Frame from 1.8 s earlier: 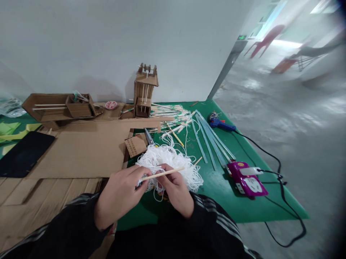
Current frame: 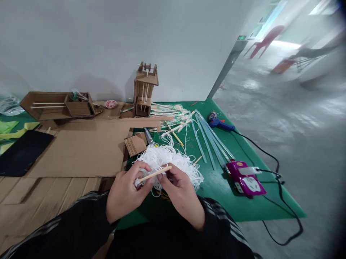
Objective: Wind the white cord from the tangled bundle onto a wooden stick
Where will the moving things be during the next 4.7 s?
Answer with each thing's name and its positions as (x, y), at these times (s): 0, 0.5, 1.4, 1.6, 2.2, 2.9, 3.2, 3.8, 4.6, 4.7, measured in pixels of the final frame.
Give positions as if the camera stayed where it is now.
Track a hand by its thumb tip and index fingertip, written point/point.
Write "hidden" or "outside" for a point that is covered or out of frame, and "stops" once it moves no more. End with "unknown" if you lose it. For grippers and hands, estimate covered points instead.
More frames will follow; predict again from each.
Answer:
wooden stick wrapped with white cord: (147, 178) (136, 163) (144, 165) (144, 166) (145, 170) (146, 175) (147, 174) (147, 176) (138, 167) (139, 169)
left hand: (153, 176)/(150, 171) (148, 168)/(147, 170) (150, 176)/(145, 166) (149, 174)/(147, 167) (148, 178)/(147, 172) (147, 179)/(154, 174) (151, 180)/(153, 175) (146, 177)/(143, 180) (144, 170)/(143, 174) (144, 170)/(143, 176)
right hand: (158, 173)/(160, 175) (154, 181)/(156, 182) (154, 174)/(156, 180) (151, 176)/(154, 184) (154, 174)/(157, 181) (154, 175)/(159, 174) (154, 175)/(158, 173) (166, 169)/(165, 170) (155, 179)/(150, 179) (152, 181)/(144, 181)

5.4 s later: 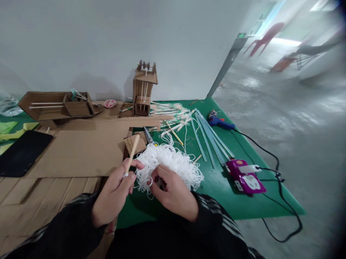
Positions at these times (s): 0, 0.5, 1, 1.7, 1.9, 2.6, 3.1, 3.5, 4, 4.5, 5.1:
wooden stick wrapped with white cord: (129, 164) (104, 168) (113, 166) (128, 177) (130, 175) (172, 168) (149, 166) (140, 147) (149, 171) (141, 148) (161, 158)
tangled bundle of white cord: (168, 163) (168, 164) (168, 166) (168, 164) (169, 164) (165, 172) (169, 175) (166, 174) (161, 174) (158, 171) (161, 175)
left hand: (135, 172)/(141, 167) (116, 168)/(116, 168) (124, 164)/(123, 165) (140, 172)/(146, 170) (158, 191)/(149, 166) (120, 176)/(117, 182) (165, 180)/(170, 148) (153, 159)/(164, 158) (133, 178)/(140, 174) (126, 159)/(132, 152) (149, 166)/(155, 154)
right hand: (151, 182)/(152, 184) (152, 182)/(147, 185) (141, 195)/(137, 191) (146, 185)/(142, 179) (150, 184)/(144, 177) (194, 171)/(190, 168) (180, 169)/(174, 163) (170, 161)/(161, 169) (178, 159)/(171, 167) (173, 179)/(168, 187) (168, 157)/(162, 157)

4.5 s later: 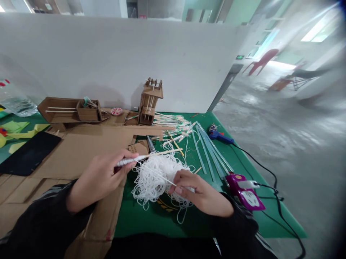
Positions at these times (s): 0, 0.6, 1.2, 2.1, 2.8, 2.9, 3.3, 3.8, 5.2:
wooden stick wrapped with white cord: (147, 156) (164, 166) (168, 155) (165, 159) (164, 162) stops
tangled bundle of white cord: (161, 179) (165, 183) (169, 181) (162, 177) (162, 177) (161, 178) (160, 178) (161, 177) (163, 176)
left hand: (133, 165)/(138, 159) (153, 173)/(160, 163) (158, 165)/(149, 185) (151, 159)/(155, 168) (151, 161)/(155, 170) (151, 160)/(155, 169) (152, 161)/(155, 169) (155, 161)/(156, 161) (156, 161)/(156, 161)
right hand: (175, 187)/(169, 196) (171, 167)/(165, 166) (176, 157)/(168, 153) (168, 161)/(166, 163) (170, 163)/(166, 167) (168, 165)/(165, 164) (167, 166)/(167, 164) (169, 165)/(166, 168) (169, 166)/(167, 168)

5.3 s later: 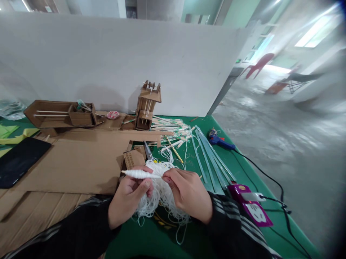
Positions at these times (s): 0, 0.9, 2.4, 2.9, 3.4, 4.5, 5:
wooden stick wrapped with white cord: (159, 177) (158, 177) (159, 177) (156, 184) (152, 163) (137, 175) (134, 176)
tangled bundle of white cord: (159, 194) (160, 194) (160, 194) (161, 197) (162, 195) (164, 187) (165, 187)
left hand: (153, 177)/(153, 173) (156, 177)/(153, 176) (152, 178)/(147, 174) (148, 184)/(145, 187) (146, 174)/(151, 177) (132, 189)/(141, 192) (133, 188)/(139, 191)
right hand: (168, 179)/(165, 183) (165, 181)/(165, 179) (166, 180)/(165, 181) (164, 179)/(162, 181) (150, 204)/(160, 192) (158, 198)/(150, 193) (152, 192)/(152, 196)

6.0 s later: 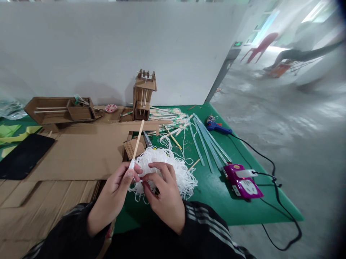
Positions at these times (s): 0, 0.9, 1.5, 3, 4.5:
wooden stick wrapped with white cord: (134, 158) (131, 161) (136, 165) (144, 162) (134, 161)
left hand: (133, 169)/(138, 174) (132, 166)/(138, 168) (139, 171)/(142, 176) (150, 181)/(148, 177) (133, 167)/(135, 178)
right hand: (148, 181)/(143, 180) (151, 183)/(147, 183) (154, 175)/(150, 177) (152, 175)/(148, 177) (153, 179)/(153, 181)

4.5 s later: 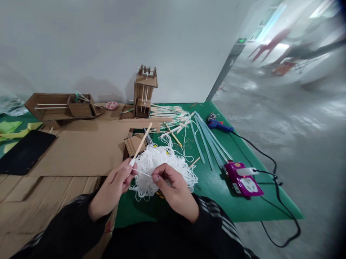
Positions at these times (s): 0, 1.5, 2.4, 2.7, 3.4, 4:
wooden stick wrapped with white cord: (135, 158) (157, 169) (156, 176) (154, 175) (138, 161) (145, 164)
tangled bundle of white cord: (164, 166) (160, 173) (158, 167) (158, 166) (164, 165) (165, 165)
left hand: (133, 163)/(136, 174) (145, 178)/(148, 170) (147, 183)/(148, 176) (145, 180)/(149, 176) (137, 170)/(143, 168) (141, 179)/(147, 177)
right hand: (154, 175)/(154, 177) (169, 166)/(163, 168) (165, 176)/(165, 180) (160, 173)/(162, 175) (148, 173)/(150, 177) (149, 167)/(150, 174)

